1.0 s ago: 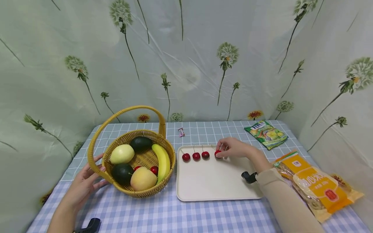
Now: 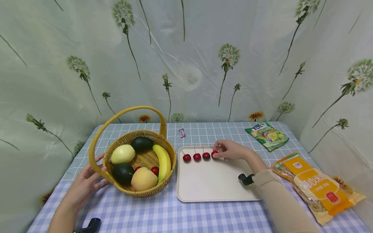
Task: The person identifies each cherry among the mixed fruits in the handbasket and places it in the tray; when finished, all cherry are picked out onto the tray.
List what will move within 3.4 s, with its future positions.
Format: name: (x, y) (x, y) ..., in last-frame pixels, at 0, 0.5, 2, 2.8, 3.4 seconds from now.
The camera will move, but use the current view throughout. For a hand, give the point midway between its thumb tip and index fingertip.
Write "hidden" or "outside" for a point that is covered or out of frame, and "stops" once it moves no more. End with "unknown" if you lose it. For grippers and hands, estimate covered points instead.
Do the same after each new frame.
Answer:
right hand: (212, 155) (212, 155) (198, 144) (142, 161) (129, 167)

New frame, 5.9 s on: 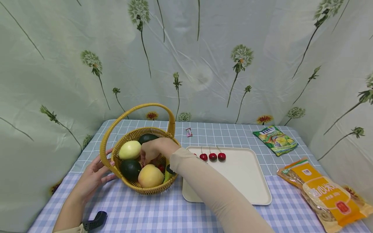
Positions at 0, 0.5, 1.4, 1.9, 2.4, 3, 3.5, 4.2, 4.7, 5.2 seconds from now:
red cherry: hidden (145, 162) (151, 162) (150, 161) (151, 159) (160, 152) (167, 146) (205, 147) (226, 149) (235, 156)
right hand: (142, 167) (144, 165) (149, 161) (150, 164) (151, 162) (148, 156) (162, 151) (200, 149) (223, 151) (232, 157)

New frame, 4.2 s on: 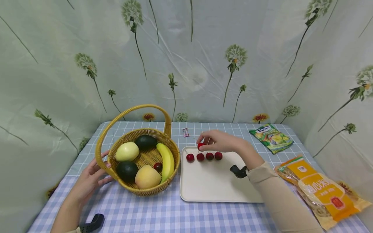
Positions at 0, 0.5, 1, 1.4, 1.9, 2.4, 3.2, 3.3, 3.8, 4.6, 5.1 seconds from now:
red cherry: (201, 146) (222, 149) (231, 154) (230, 157) stops
right hand: (197, 149) (219, 150) (228, 156) (227, 158) (225, 158) (225, 157) (216, 146) (208, 144) (171, 148) (146, 160) (146, 165)

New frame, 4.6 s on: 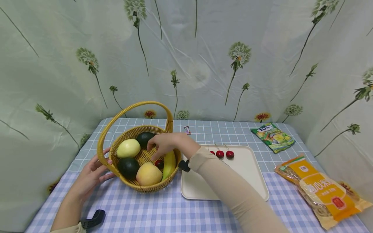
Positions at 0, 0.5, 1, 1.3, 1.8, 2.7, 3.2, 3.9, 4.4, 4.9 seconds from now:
red cherry: (159, 164) (159, 164) hidden hidden hidden hidden hidden (153, 151) (164, 143) (177, 140)
right hand: (147, 157) (148, 162) (149, 165) (149, 165) (150, 165) (149, 165) (148, 164) (149, 154) (160, 147) (172, 145)

